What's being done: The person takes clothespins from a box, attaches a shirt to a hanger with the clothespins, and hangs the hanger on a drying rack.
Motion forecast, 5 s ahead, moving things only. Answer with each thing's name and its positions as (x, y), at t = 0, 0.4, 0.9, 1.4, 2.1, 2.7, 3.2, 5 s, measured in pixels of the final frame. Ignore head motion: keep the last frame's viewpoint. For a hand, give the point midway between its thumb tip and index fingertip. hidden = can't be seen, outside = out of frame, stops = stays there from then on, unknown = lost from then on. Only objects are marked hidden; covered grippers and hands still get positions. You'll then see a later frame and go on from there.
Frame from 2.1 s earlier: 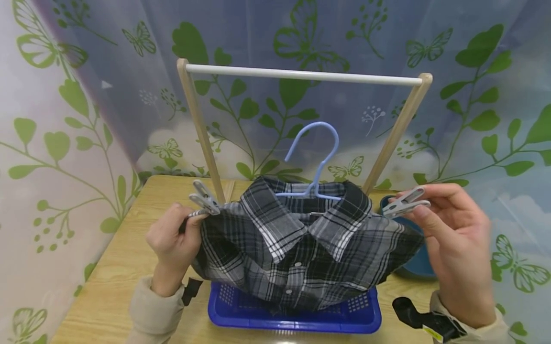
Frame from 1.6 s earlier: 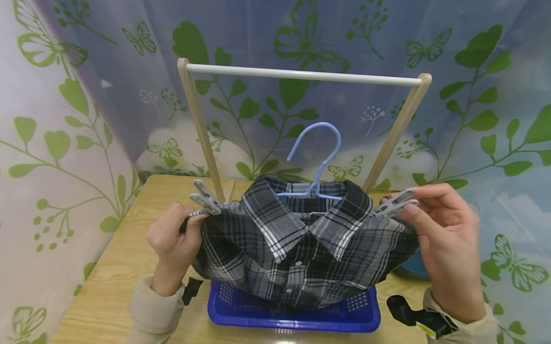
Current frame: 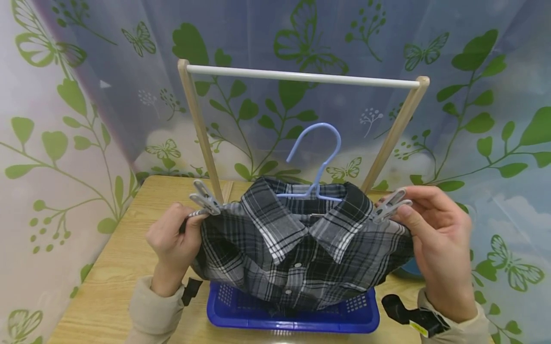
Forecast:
black and grey plaid shirt: (299, 256) (299, 256) (300, 257) (297, 257) (294, 259) (288, 261) (287, 260) (285, 258)
right hand: (394, 197) (398, 195) (405, 208) (386, 223) stops

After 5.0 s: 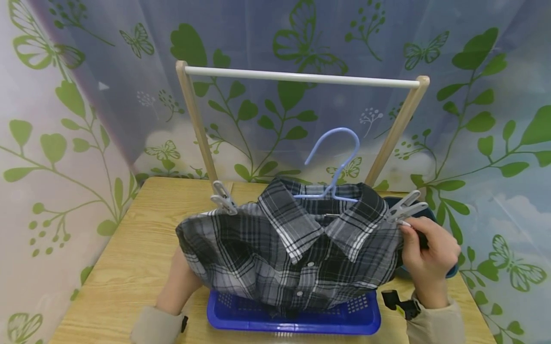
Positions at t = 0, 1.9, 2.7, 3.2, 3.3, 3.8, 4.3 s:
blue plastic basket: (294, 300) hidden (238, 292) (227, 292) (225, 294) (211, 295) (201, 293)

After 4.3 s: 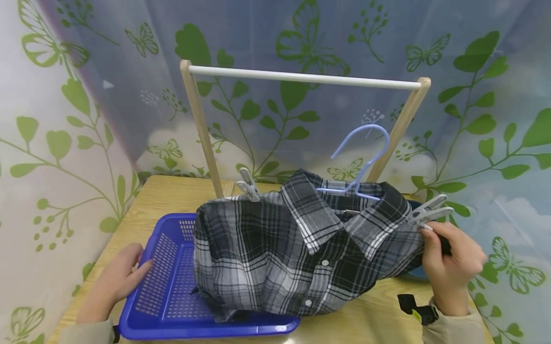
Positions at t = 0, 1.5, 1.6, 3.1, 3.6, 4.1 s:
light blue plastic hanger: (354, 186) (358, 185) hidden (364, 181) hidden hidden
grey clothespin: (248, 185) (254, 182) hidden (259, 176) hidden hidden
blue plastic basket: (213, 277) (172, 274) (171, 273) (145, 273) (137, 273) (126, 274)
left hand: (153, 256) (120, 253) (117, 253) (81, 255) (70, 256) (54, 259)

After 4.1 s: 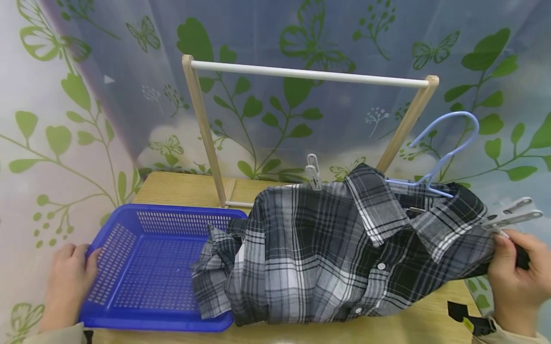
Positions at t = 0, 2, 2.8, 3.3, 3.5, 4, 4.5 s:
blue plastic basket: (164, 268) (148, 263) (141, 285) stops
left hand: (103, 245) (73, 242) (60, 222) (101, 184) (121, 173) (146, 152) (178, 150)

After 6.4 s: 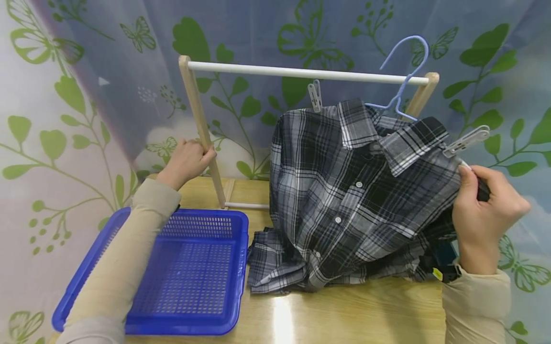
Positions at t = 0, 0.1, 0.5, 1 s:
black and grey plaid shirt: (355, 196) (356, 198) (358, 207) (360, 209)

